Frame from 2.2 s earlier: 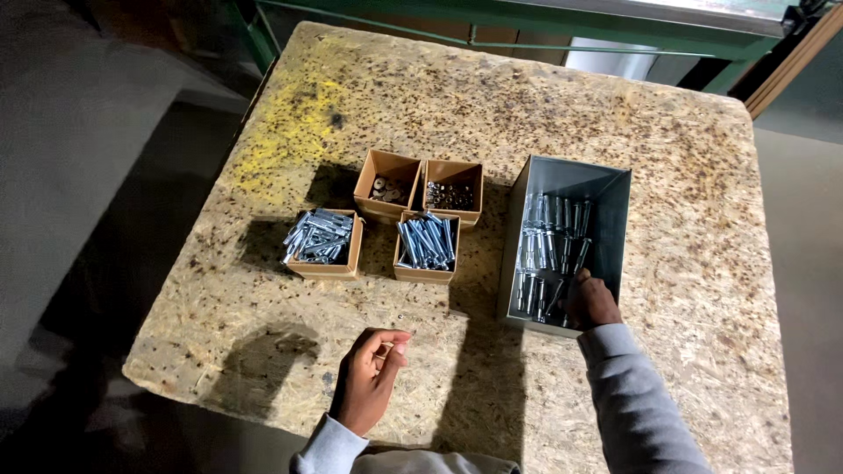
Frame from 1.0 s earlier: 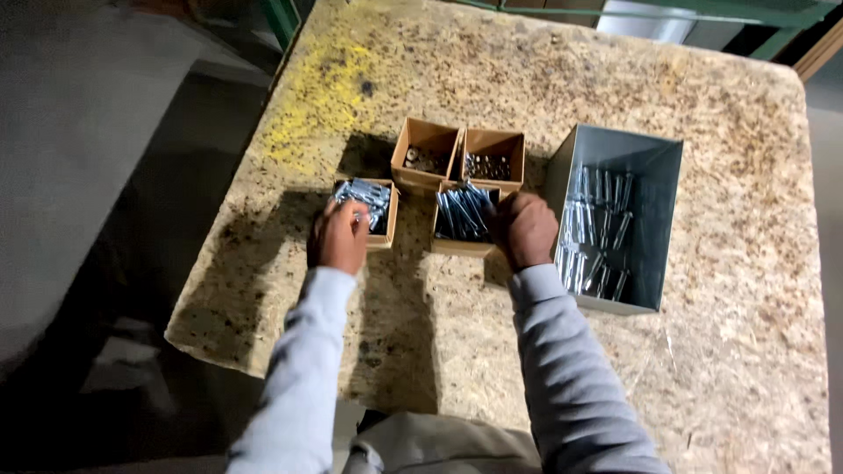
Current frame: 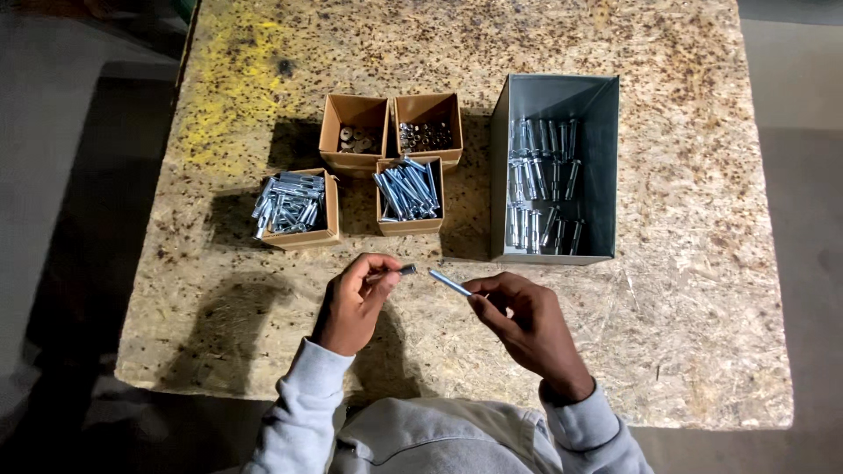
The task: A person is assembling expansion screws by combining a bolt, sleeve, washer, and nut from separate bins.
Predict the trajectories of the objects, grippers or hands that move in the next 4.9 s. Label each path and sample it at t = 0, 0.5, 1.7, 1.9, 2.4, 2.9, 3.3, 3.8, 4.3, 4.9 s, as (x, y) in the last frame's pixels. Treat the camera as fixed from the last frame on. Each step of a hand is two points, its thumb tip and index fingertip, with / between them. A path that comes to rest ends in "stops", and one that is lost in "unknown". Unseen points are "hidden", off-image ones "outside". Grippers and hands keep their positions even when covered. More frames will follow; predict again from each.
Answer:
steel bolt: (450, 283) (442, 297) (368, 282) (363, 282) (371, 272) (400, 270) (404, 276) (388, 273) (393, 270) (427, 294)
steel sleeve: (403, 270) (408, 290) (367, 280) (361, 279) (369, 269) (399, 266) (404, 271) (387, 269) (391, 267) (427, 294)
flat washer: hidden hidden hidden hidden hidden (388, 233) (398, 249) (384, 250) (389, 249) (430, 280)
left hand: (395, 274)/(396, 270) (415, 291)/(415, 285) (371, 286)/(383, 277) (366, 284)/(381, 282) (374, 277)/(380, 262) (405, 278)/(415, 273) (411, 283)/(421, 274) (392, 279)/(400, 262) (396, 278)/(404, 262) (430, 309)/(426, 322)
right hand: (469, 302)/(466, 290) (470, 306)/(464, 297) (347, 141)/(378, 144) (348, 143)/(349, 137) (385, 134)/(392, 153) (403, 241)/(393, 227) (427, 250)/(410, 237) (416, 135)/(419, 142) (418, 142)/(423, 135) (430, 274)/(419, 271)

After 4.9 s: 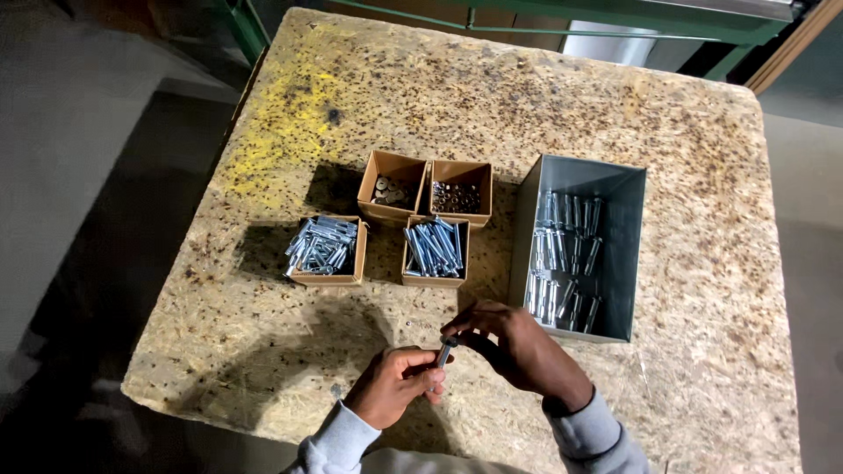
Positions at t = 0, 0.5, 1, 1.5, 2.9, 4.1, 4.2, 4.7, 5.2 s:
steel bolt: (444, 355) (450, 368) (450, 347) (464, 349) (471, 360) (472, 342) (474, 335) (569, 277) (568, 296)
steel sleeve: (444, 355) (450, 368) (450, 347) (464, 349) (475, 354) (472, 342) (474, 335) (569, 277) (568, 296)
flat washer: (449, 342) (456, 354) (456, 333) (470, 336) hidden hidden hidden hidden hidden
hex nut: (452, 338) (460, 352) (461, 331) (476, 339) (488, 342) hidden hidden hidden hidden
left hand: (446, 372)/(440, 385) (455, 383)/(444, 400) (451, 370)/(454, 370) (467, 371)/(460, 382) (474, 380)/(471, 390) (473, 360)/(476, 354) (469, 353)/(466, 357) (500, 328)/(492, 291) (364, 302)/(372, 297)
right hand: (453, 341)/(442, 336) (456, 355)/(458, 351) (472, 336)/(456, 328) (476, 341)/(465, 337) (489, 349)/(493, 346) (476, 317)/(480, 329) (479, 315)/(481, 323) (559, 294)/(566, 274) (560, 300)/(580, 285)

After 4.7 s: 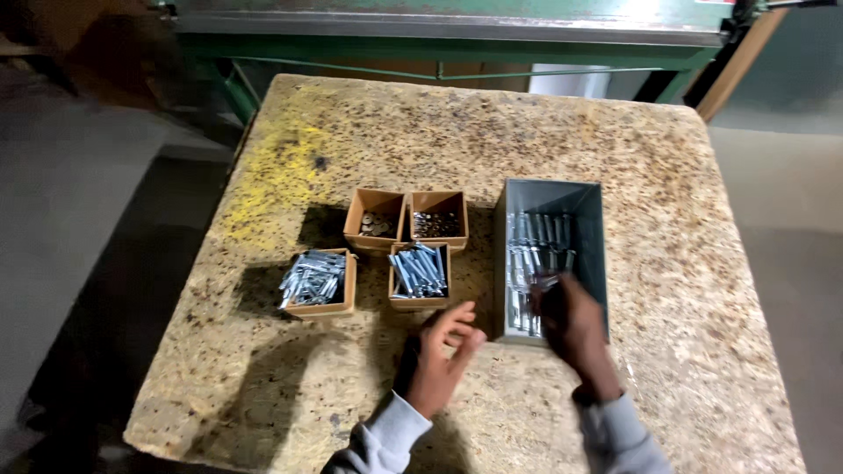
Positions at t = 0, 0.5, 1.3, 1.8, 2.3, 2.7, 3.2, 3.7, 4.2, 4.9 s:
steel bolt: (544, 283) (555, 308) hidden hidden hidden hidden hidden hidden hidden hidden
steel sleeve: (544, 283) (555, 308) hidden hidden hidden hidden hidden hidden hidden hidden
steel bolt: hidden hidden (435, 270) (461, 320) (448, 334) (436, 330) (415, 352) (439, 350) (392, 301) (360, 311)
steel sleeve: hidden hidden hidden hidden hidden hidden (370, 341) (420, 337) (389, 296) (358, 308)
left hand: (481, 332)/(474, 302) (357, 324)/(364, 320) (309, 286)/(316, 286) (331, 273)/(336, 266) (343, 261)/(331, 258) (338, 271)/(342, 267) (383, 344)/(391, 340) (426, 350)/(435, 335) (390, 307)/(410, 303) (360, 317)/(380, 312)
right hand: (537, 299)/(541, 281) (547, 313)/(564, 296) (429, 265)/(434, 271) (469, 334)/(471, 338) (457, 348)/(459, 355) (449, 349)/(445, 351) (437, 376)/(429, 360) (459, 380)/(447, 355) (433, 290)/(432, 293) (377, 216)/(377, 214)

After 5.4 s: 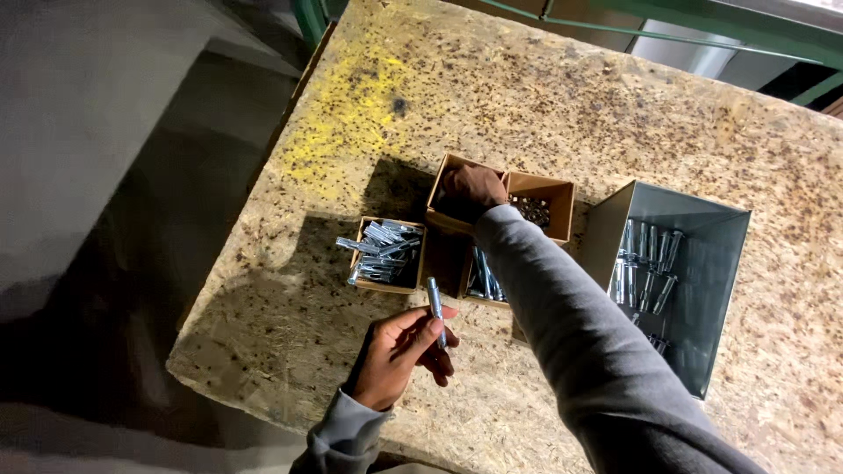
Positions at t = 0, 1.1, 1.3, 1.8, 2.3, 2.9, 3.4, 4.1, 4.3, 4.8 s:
steel bolt: (437, 313) (494, 356) (493, 350) (486, 327) (484, 319) (487, 334) (478, 336) (481, 333) (491, 342) (512, 374)
steel sleeve: (436, 308) (496, 348) (494, 342) (488, 321) (485, 313) (488, 327) (479, 329) (481, 326) (491, 335) (514, 369)
flat washer: hidden (511, 338) (508, 328) (490, 301) (487, 293) (492, 307) (482, 309) (484, 307) (495, 316) (521, 353)
hex nut: hidden hidden hidden hidden hidden hidden hidden (548, 218) (567, 265) (560, 358)
left hand: (439, 324)/(457, 313) (498, 367)/(508, 361) (496, 362)/(506, 355) (490, 341)/(503, 334) (486, 332)/(500, 323) (490, 345)/(501, 338) (480, 349)/(494, 340) (483, 345)/(495, 336) (493, 353)/(503, 344) (516, 391)/(516, 393)
right hand: (454, 180)/(456, 188) (523, 347)/(517, 336) (525, 347)/(515, 337) (509, 200)/(502, 208) (499, 201)/(505, 208) (519, 195)/(516, 203) (512, 208)/(513, 207) (564, 216)/(543, 204) (644, 257)/(575, 247) (566, 367)/(566, 348)

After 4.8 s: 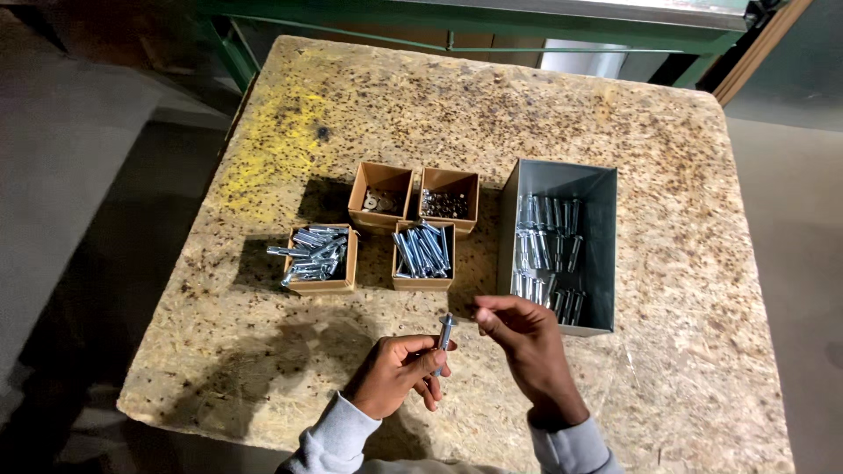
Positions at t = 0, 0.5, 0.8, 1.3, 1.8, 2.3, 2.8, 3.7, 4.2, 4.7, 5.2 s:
steel bolt: (443, 342) (454, 358) (453, 367) (457, 373) (455, 373) (456, 368) (459, 363) (460, 369) (460, 368) (459, 383) (457, 347)
steel sleeve: (444, 337) (455, 353) (454, 361) (457, 370) (456, 369) (456, 363) (461, 356) (461, 362) (461, 361) (462, 374) (457, 347)
flat washer: (448, 321) (459, 337) (458, 345) (463, 355) (459, 354) (461, 346) (464, 339) (463, 347) (463, 343) (464, 337) (466, 331)
hex nut: (474, 313) (462, 332) (462, 340) (467, 351) (464, 354) (463, 344) (466, 335) (464, 344) (465, 340) (466, 333) (467, 326)
left hand: (445, 355)/(451, 361) (457, 370)/(462, 377) (457, 380)/(462, 387) (459, 389)/(460, 403) (459, 386)/(459, 400) (460, 382)/(459, 400) (463, 378)/(467, 388) (465, 379)/(465, 388) (464, 380)/(468, 385) (459, 398)/(469, 403) (452, 357)/(441, 365)
right hand: (480, 320)/(478, 304) (468, 342)/(467, 328) (467, 350)/(464, 335) (468, 356)/(463, 347) (465, 352)/(464, 355) (477, 330)/(447, 331) (480, 321)/(452, 316) (460, 342)/(468, 342) (467, 338)/(460, 341) (472, 353)/(470, 348) (461, 319)/(481, 342)

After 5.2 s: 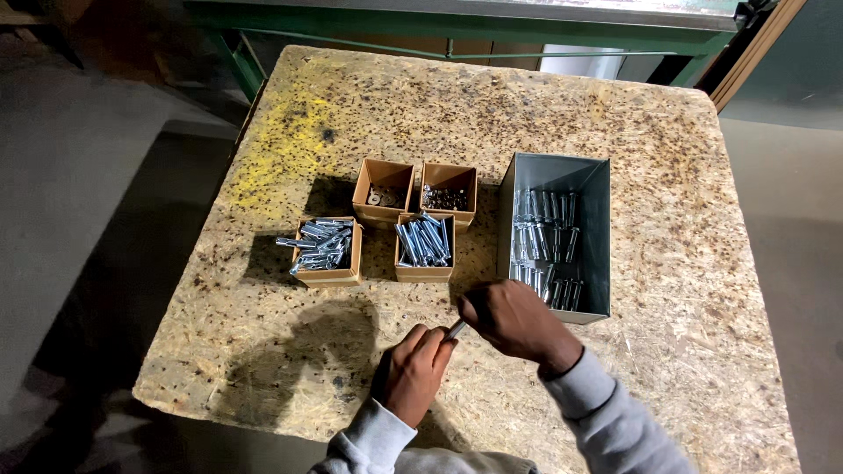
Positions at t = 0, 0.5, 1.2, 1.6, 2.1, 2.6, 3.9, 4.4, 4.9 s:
steel bolt: (456, 330) (462, 324) (525, 274) hidden hidden hidden hidden hidden hidden
steel sleeve: (456, 330) (462, 324) (525, 274) hidden hidden hidden hidden hidden hidden
steel bolt: hidden hidden hidden hidden (447, 233) (451, 270) (435, 321) (445, 322) (441, 309)
steel sleeve: (292, 242) (292, 242) (292, 242) (292, 242) (292, 242) (298, 245) (407, 280) (435, 295) (437, 292)
left hand: (452, 340)/(441, 348) (462, 343)/(469, 346) (412, 340)/(424, 341) (389, 353)/(402, 352) (334, 315)/(345, 315) (293, 239)/(285, 266) (411, 293)/(421, 284) (438, 309)/(450, 301) (440, 314)/(450, 305)
right hand: (459, 302)/(479, 326) (470, 329)/(463, 333) (523, 279)/(529, 280) (514, 272)/(528, 285) (443, 251)/(457, 260) (457, 285)/(460, 298) (447, 348)/(446, 358) (450, 354)/(443, 334) (463, 345)/(465, 329)

